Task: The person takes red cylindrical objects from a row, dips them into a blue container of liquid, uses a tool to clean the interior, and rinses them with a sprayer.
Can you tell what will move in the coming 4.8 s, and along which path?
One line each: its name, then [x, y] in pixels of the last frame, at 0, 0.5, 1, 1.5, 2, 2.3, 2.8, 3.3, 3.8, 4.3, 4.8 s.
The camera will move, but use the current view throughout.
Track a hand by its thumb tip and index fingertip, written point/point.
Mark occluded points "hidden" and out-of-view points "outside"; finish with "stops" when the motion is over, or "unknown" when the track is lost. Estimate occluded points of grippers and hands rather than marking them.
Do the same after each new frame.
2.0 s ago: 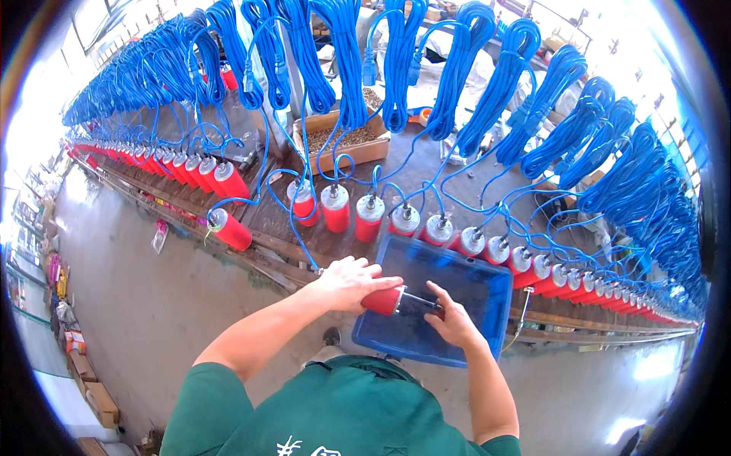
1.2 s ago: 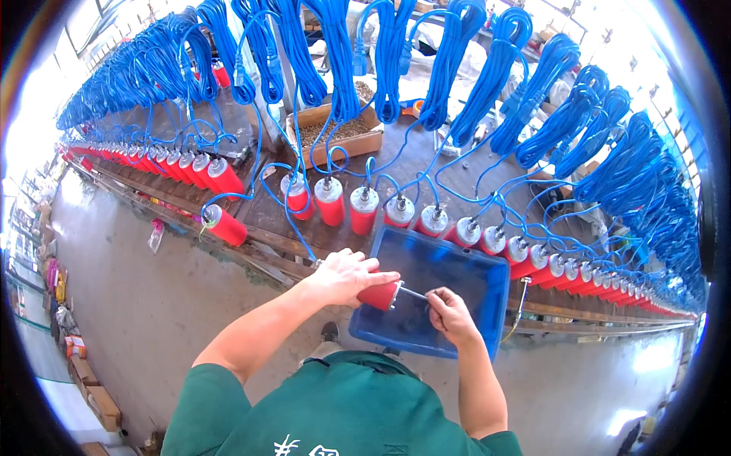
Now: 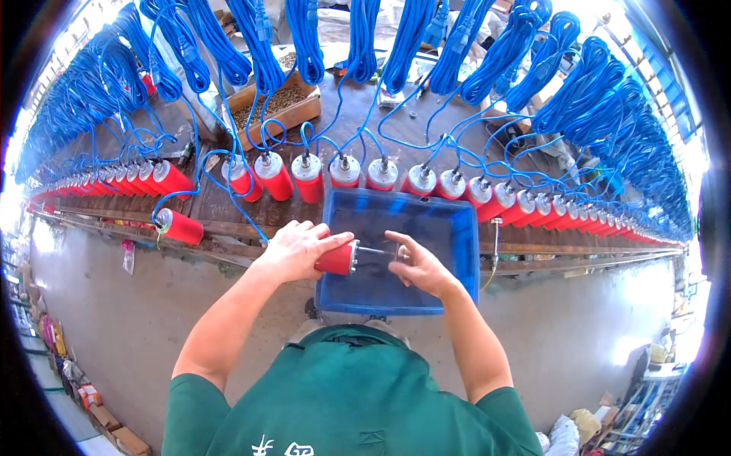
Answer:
red cylinder with silver cap and blue cable: [324, 255] [326, 257] [325, 256] [329, 259] [325, 255] [316, 252] [217, 206] [223, 185] [223, 183] stops
thin metal T-handle rod tool: [383, 252] [370, 250] [367, 252] [371, 249] [370, 255] [360, 259] [422, 275] [418, 291] [410, 290] [416, 302] [417, 299]
left hand: [320, 272]/[352, 235] [317, 272]/[354, 236] [317, 274]/[353, 235] [318, 276]/[355, 238] [291, 252]/[284, 250] [287, 239]/[293, 237] [227, 206]/[203, 190] [232, 184]/[211, 165] [231, 182]/[214, 161] [231, 180]/[210, 160] [227, 182]/[202, 162]
right hand: [392, 257]/[386, 247] [369, 255]/[378, 257] [372, 261]/[378, 252] [351, 253]/[355, 244] [343, 277]/[354, 242] [342, 280]/[352, 237] [401, 273]/[409, 256] [402, 287]/[409, 275] [392, 285]/[399, 274] [398, 298]/[404, 287] [398, 293]/[404, 283]

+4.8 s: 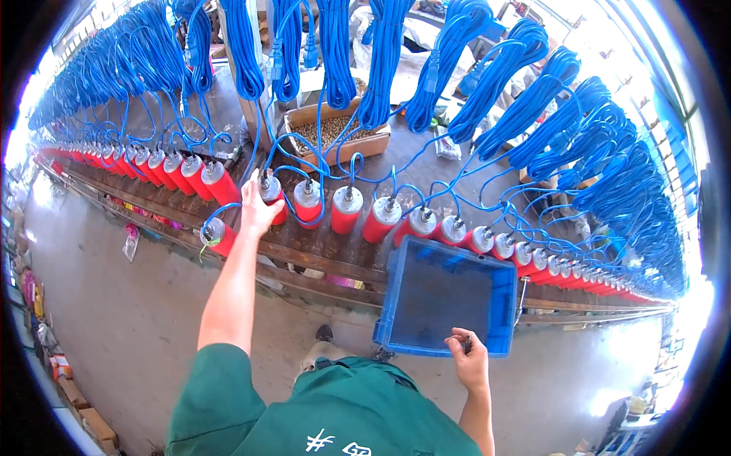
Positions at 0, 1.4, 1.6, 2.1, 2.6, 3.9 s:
red cylinder with silver cap and blue cable: [307, 203] [307, 203] [307, 203] [313, 206] [343, 284] [385, 293]
thin metal T-handle rod tool: [466, 344] [460, 341] [461, 343] [465, 345] [476, 344] [438, 297]
left hand: [284, 202]/[259, 173] [288, 180]/[275, 180] [304, 194]/[291, 186] [323, 204]/[302, 178] [328, 265]/[307, 242] [353, 268]/[358, 271]
right hand: [451, 339]/[454, 330] [448, 334]/[450, 326] [449, 338]/[451, 331] [453, 341]/[457, 335] [475, 338]/[467, 337] [445, 304]/[446, 295]

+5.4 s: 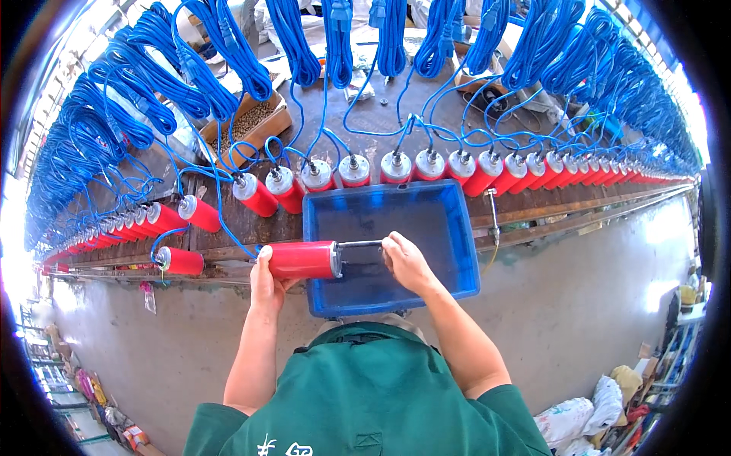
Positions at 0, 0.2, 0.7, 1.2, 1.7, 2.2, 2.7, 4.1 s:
right hand: [386, 231]/[389, 255] [388, 232]/[392, 258] [376, 255]/[379, 232] [384, 261]/[379, 237] [383, 252]/[378, 234] [371, 253]/[384, 245] [375, 250]/[375, 231] [373, 250]/[375, 241]

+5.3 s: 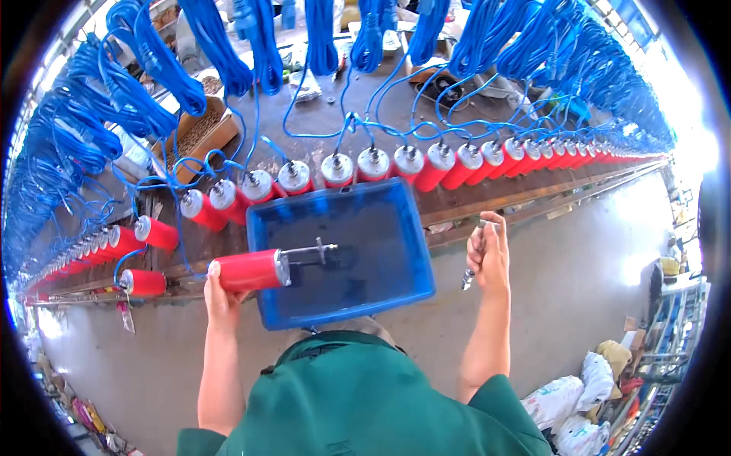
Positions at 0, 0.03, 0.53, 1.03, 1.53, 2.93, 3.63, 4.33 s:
red cylinder with silver cap and blue cable: [250, 271] [251, 271] [254, 269] [253, 269] [256, 268] [321, 254] stops
thin metal T-handle rod tool: [308, 249] [309, 249] [309, 245] [308, 244] [311, 238] [374, 241] stops
metal sprayer nozzle on hose: [476, 253] [474, 256] [360, 273] [353, 275] [509, 211] [448, 208] stops
left hand: [211, 262]/[229, 260] [212, 262]/[228, 259] [216, 262]/[232, 258] [216, 261]/[234, 257] [226, 265]/[229, 261] [298, 271]/[290, 261] [300, 292]/[297, 293] [302, 291]/[296, 296]
right hand: [480, 222]/[482, 213] [482, 224]/[481, 221] [346, 234]/[339, 238] [342, 231]/[336, 235] [503, 175]/[493, 172] [451, 228]/[453, 215] [446, 250]/[448, 241] [432, 254]/[434, 244]

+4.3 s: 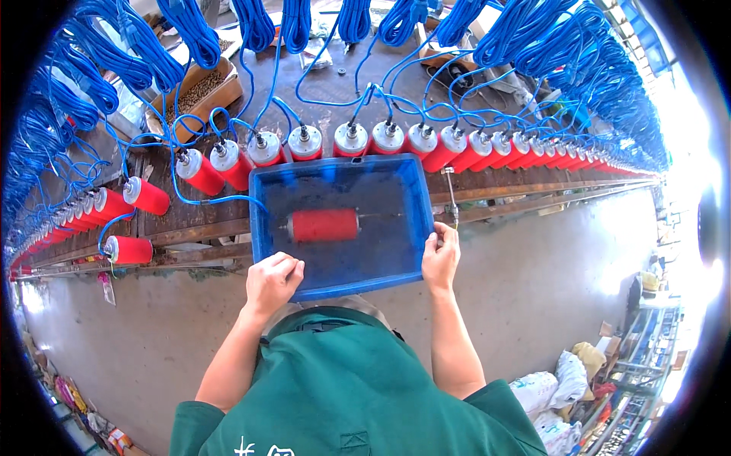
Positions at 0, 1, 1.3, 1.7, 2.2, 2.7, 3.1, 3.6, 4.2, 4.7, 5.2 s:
red cylinder with silver cap and blue cable: [324, 225] [324, 225] [324, 225] [324, 225] [324, 225] [324, 225] [324, 225] [327, 225] [316, 218] [279, 230] [252, 244]
thin metal T-handle rod tool: [380, 215] [380, 215] [380, 215] [380, 215] [380, 215] [380, 215] [380, 215] [380, 215] [370, 215] [338, 225] [313, 230]
left hand: [303, 263]/[296, 268] [304, 264]/[298, 268] [304, 264]/[298, 269] [304, 264]/[298, 269] [302, 266]/[297, 268] [302, 265]/[297, 268] [312, 263]/[309, 258] [314, 241]/[329, 206] [299, 239]/[330, 197] [260, 254]/[295, 206] [249, 266]/[272, 220]
right hand: [435, 234]/[437, 224] [434, 234]/[437, 223] [435, 233]/[437, 223] [433, 234]/[437, 224] [432, 235]/[435, 225] [432, 235]/[434, 225] [433, 235]/[436, 225] [429, 235]/[432, 225] [422, 234]/[428, 223] [350, 240]/[354, 219] [321, 242]/[335, 232]

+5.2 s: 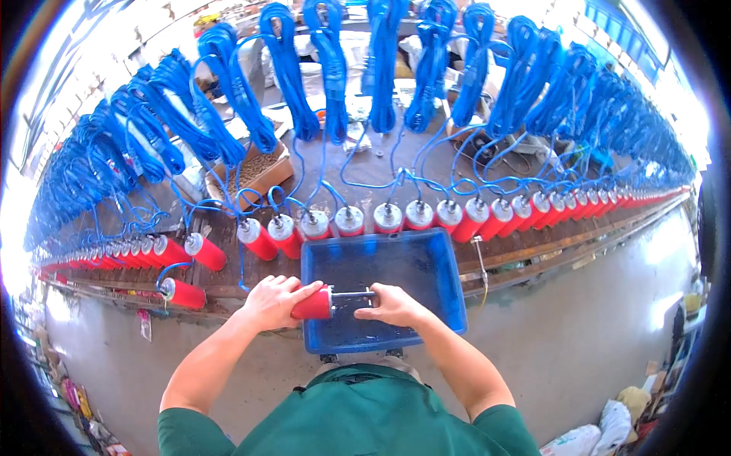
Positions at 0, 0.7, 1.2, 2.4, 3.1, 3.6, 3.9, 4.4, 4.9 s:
red cylinder with silver cap and blue cable: [302, 302] [304, 304] [306, 303] [310, 304] [314, 304] [318, 304] [317, 305] [316, 304] [311, 299]
thin metal T-handle rod tool: [355, 294] [359, 294] [359, 294] [358, 295] [361, 300] [360, 300] [359, 301] [372, 292] hidden
left hand: [298, 321]/[320, 284] [304, 319]/[327, 282] [303, 320]/[326, 282] [306, 319]/[331, 282] [308, 317]/[336, 285] [308, 318]/[339, 285] [309, 318]/[339, 285] [308, 317]/[338, 283] [291, 311]/[264, 294]
right hand: [362, 305]/[375, 298] [375, 311]/[367, 274] [371, 298]/[368, 297] [377, 287]/[369, 280] [368, 306]/[370, 297] [367, 312]/[374, 305] [365, 312]/[368, 297] [358, 291]/[367, 292] [333, 316]/[343, 291]

